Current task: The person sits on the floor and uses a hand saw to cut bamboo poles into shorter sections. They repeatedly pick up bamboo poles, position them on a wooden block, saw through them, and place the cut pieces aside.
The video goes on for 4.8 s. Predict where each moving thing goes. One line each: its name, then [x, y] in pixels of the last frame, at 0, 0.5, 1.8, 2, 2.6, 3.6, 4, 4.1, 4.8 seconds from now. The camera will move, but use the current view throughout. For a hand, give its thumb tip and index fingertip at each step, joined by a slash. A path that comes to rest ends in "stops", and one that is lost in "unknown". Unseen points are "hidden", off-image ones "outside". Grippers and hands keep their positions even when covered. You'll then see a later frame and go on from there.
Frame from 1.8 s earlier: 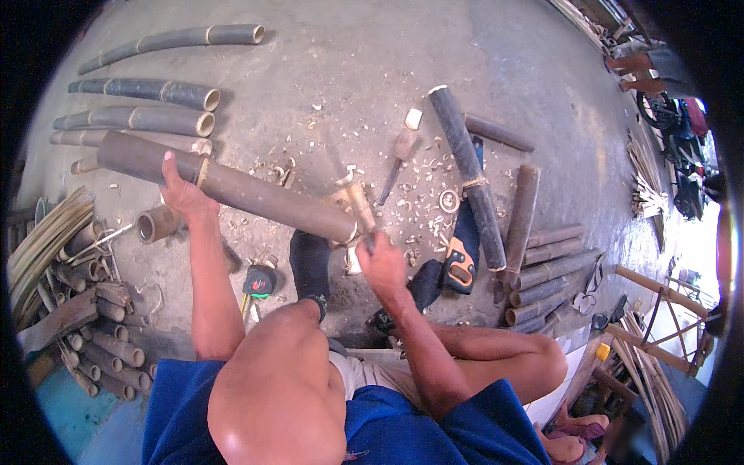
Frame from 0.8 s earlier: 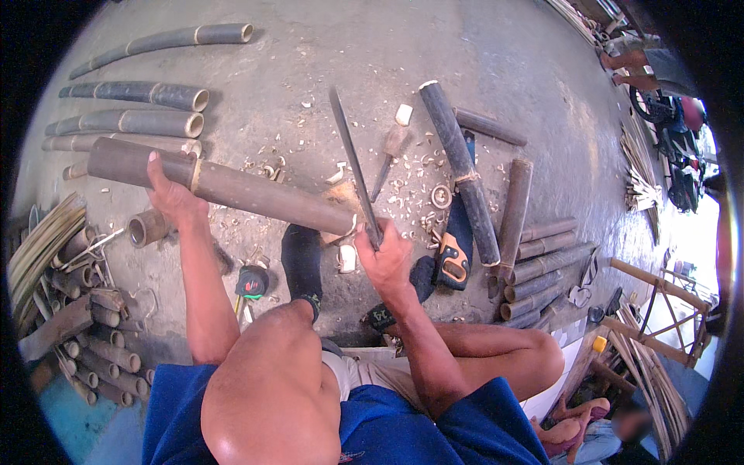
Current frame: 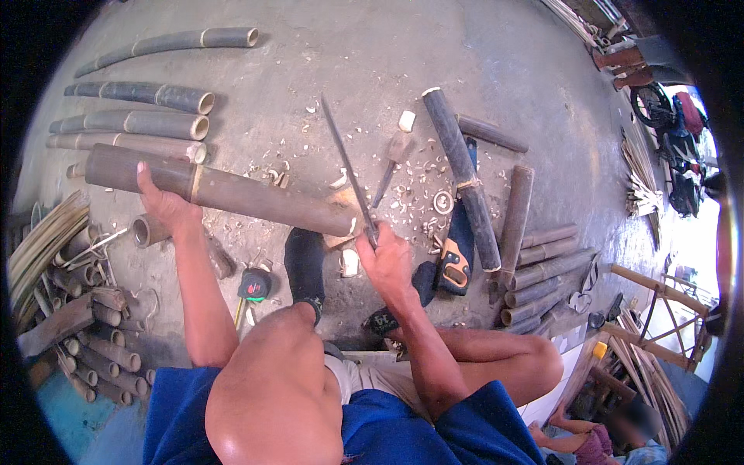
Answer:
long brown bamboo pole: [221, 191] [220, 194] [216, 204] [218, 200] [232, 204] [204, 140] [205, 173] [225, 175] [234, 179]
machete: [352, 180] [361, 160] [361, 167] [348, 208] [351, 209] [362, 214] [384, 220] [390, 218] [356, 206]
left hand: [140, 168]/[151, 155] [143, 170]/[151, 158] [124, 199]/[151, 165] [123, 198]/[151, 160] [139, 188]/[163, 166] [214, 126]/[189, 115] [187, 154]/[170, 148] [194, 157]/[182, 146] [186, 148]/[184, 147]
right hand: [363, 240]/[374, 236] [365, 234]/[373, 227] [362, 242]/[373, 241] [359, 255]/[372, 255] [357, 261]/[373, 263] [365, 264]/[375, 264] [366, 270]/[372, 274] [374, 263]/[380, 266] [359, 247]/[374, 244]

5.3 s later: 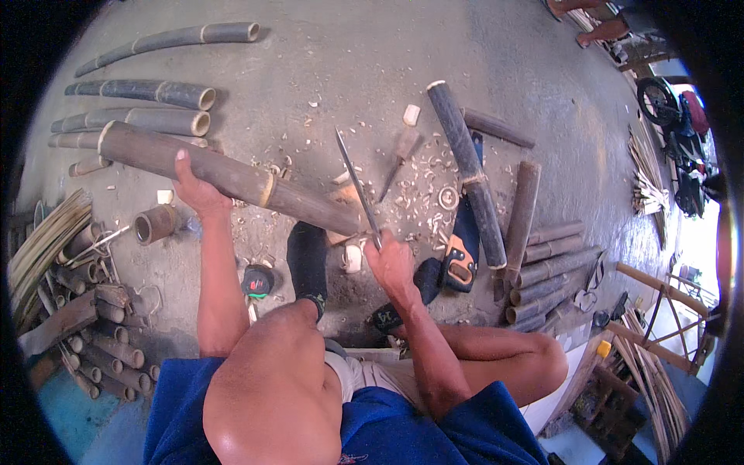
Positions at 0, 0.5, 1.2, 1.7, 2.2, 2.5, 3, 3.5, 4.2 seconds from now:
machete: [359, 188] [356, 183] [368, 203] [361, 207] [360, 207] [362, 203] [369, 173] [358, 207] [363, 204]
left hand: [182, 155]/[190, 148] [168, 158]/[177, 149] [181, 146]/[179, 141] [172, 153]/[184, 140] [169, 151]/[177, 144] [169, 157]/[182, 146] [167, 152]/[161, 148] [162, 161]/[169, 149] [166, 147]/[168, 143]

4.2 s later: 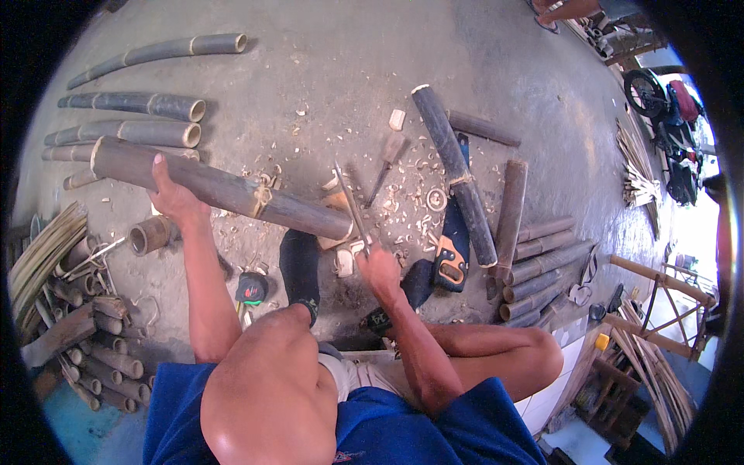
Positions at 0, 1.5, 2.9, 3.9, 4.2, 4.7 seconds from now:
machete: [352, 209] [340, 193] [344, 206] [343, 198] [353, 205] [354, 210]
left hand: [159, 158]/[161, 155] [152, 169]/[162, 162] [154, 160]/[161, 154] [149, 162]/[156, 155] [151, 160]/[160, 154] [142, 169]/[157, 157]

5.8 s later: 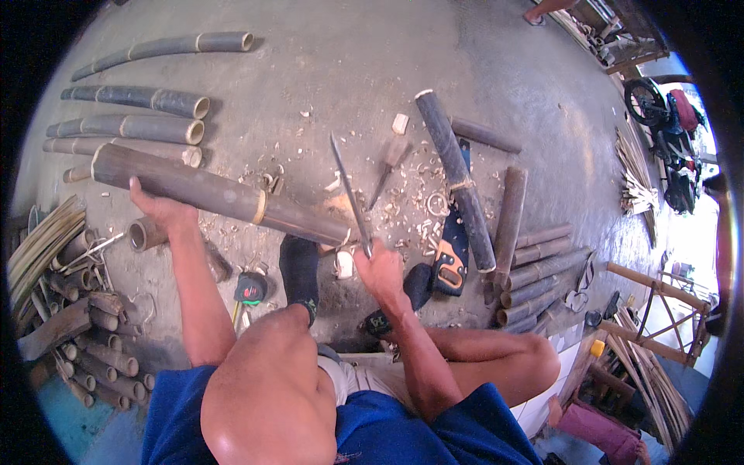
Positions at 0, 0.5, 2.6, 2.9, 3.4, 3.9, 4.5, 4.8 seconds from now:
long brown bamboo pole: [224, 196] [223, 198] [343, 174] [427, 166] [453, 184] stops
machete: [351, 195] [352, 176] hidden [362, 223] stops
short tan bamboo tube: [542, 250] [542, 250] [542, 250] [542, 250] [542, 250] [548, 251] [524, 196] [305, 195]
left hand: [133, 176]/[149, 157] [140, 168]/[153, 155] [285, 170]/[291, 170] [257, 194]/[267, 192] [225, 215]/[233, 211] [212, 226]/[216, 229] [265, 176]/[272, 176] [278, 159]/[320, 159]
right hand: [358, 250]/[370, 249] [358, 247]/[366, 244] [353, 265]/[380, 253] [427, 242]/[450, 237] [499, 228]/[510, 234] [510, 228]/[522, 243] [514, 233]/[498, 210] [380, 236]/[342, 236]

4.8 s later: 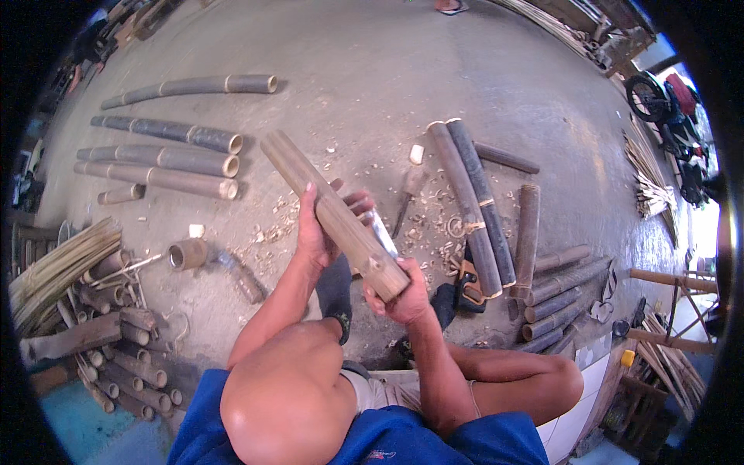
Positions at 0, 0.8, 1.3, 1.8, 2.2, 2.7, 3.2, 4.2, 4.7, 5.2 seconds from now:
machete: [381, 235] [382, 226] [352, 233] [359, 230] [354, 229] [347, 221] [379, 236] [302, 237] [287, 252] [293, 247]
short tan bamboo tube: [335, 216] [297, 247] [305, 265] [308, 263] [313, 266] [304, 255] [310, 201] [322, 217] [314, 229] [313, 229]
left hand: [310, 187]/[347, 188] [323, 260]/[308, 236] [330, 276]/[309, 251] [331, 273]/[313, 248] [333, 280]/[316, 250] [330, 266]/[314, 243] [351, 235]/[339, 226] [320, 281]/[308, 261] [312, 286]/[298, 269] [309, 283]/[299, 263]
right hand: [404, 255]/[370, 258] [387, 275]/[394, 274] [362, 275]/[376, 272] [370, 277]/[381, 276] [368, 279]/[381, 275] [369, 277]/[379, 272] [377, 282]/[382, 288] [342, 277]/[357, 270] [340, 290]/[354, 284] [340, 287]/[352, 282]

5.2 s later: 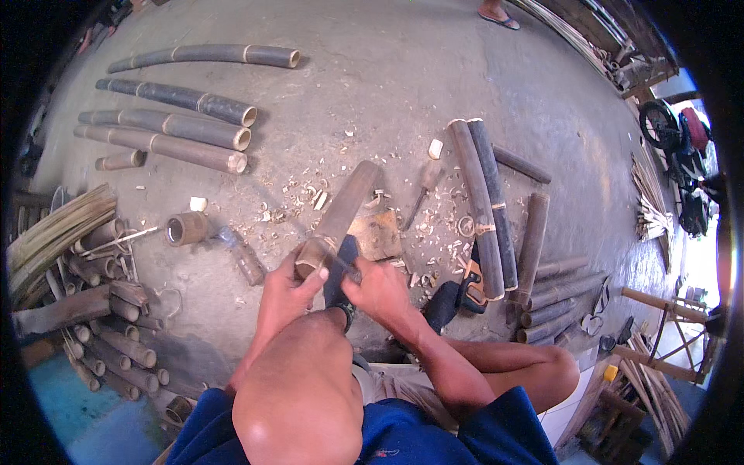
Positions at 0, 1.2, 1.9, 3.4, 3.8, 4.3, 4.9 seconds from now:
machete: [305, 230] [313, 224] [308, 214] [294, 221] [299, 217] [305, 212] [364, 206]
short tan bamboo tube: [339, 216] [339, 213] [336, 207] [351, 216] [353, 215] [356, 210] [360, 208]
left hand: [323, 271]/[311, 249] [318, 254]/[321, 243] [302, 243]/[324, 258] [312, 262]/[298, 236] [313, 259]/[300, 229] [309, 250]/[298, 215] [313, 243]/[302, 203]
right hand: [350, 276]/[362, 272] [349, 277]/[360, 273] [344, 266]/[353, 264] [344, 281]/[356, 279] [351, 268]/[360, 266] [349, 262]/[356, 258] [360, 255]/[369, 252]

